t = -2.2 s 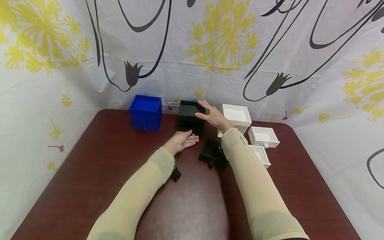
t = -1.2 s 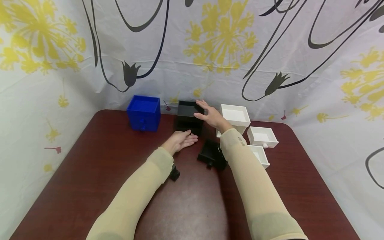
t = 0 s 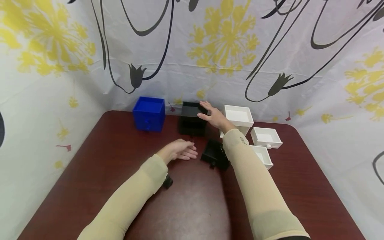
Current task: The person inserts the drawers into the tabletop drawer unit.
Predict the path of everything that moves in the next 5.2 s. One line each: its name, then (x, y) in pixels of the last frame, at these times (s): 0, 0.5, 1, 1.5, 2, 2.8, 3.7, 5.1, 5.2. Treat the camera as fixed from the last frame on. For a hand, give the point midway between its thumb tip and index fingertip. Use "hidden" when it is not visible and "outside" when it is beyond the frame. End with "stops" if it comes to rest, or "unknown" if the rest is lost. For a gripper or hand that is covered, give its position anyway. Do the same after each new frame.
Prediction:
black drawer with knob: (214, 153) (214, 153) (214, 153) (215, 152) (214, 154) (208, 153) (195, 149) (193, 133) (193, 132)
left hand: (199, 147) (210, 164) (217, 164) (221, 163) (219, 163) (209, 161) (195, 155) (198, 141) (198, 140)

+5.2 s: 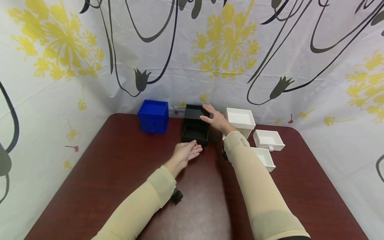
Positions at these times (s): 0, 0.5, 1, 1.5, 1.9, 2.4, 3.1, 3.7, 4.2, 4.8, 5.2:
left hand: (200, 142) (201, 141) (201, 139) (200, 138) (200, 137) (200, 137) (200, 136) stops

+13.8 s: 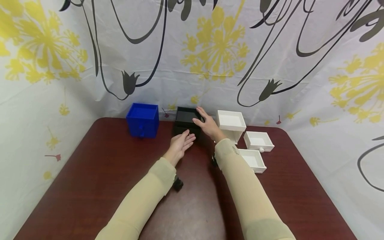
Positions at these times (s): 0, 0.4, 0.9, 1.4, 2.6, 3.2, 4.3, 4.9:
left hand: (193, 131) (193, 130) (193, 129) (192, 129) (191, 129) (192, 131) (197, 135) (240, 168)

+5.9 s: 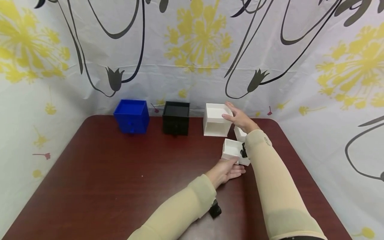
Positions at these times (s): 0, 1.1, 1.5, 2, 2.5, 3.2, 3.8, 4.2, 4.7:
white drawer with knob: (236, 151) (219, 141) (218, 140) (217, 138) (217, 136) stops
left hand: (243, 160) (226, 148) (226, 147) (223, 145) (223, 144) stops

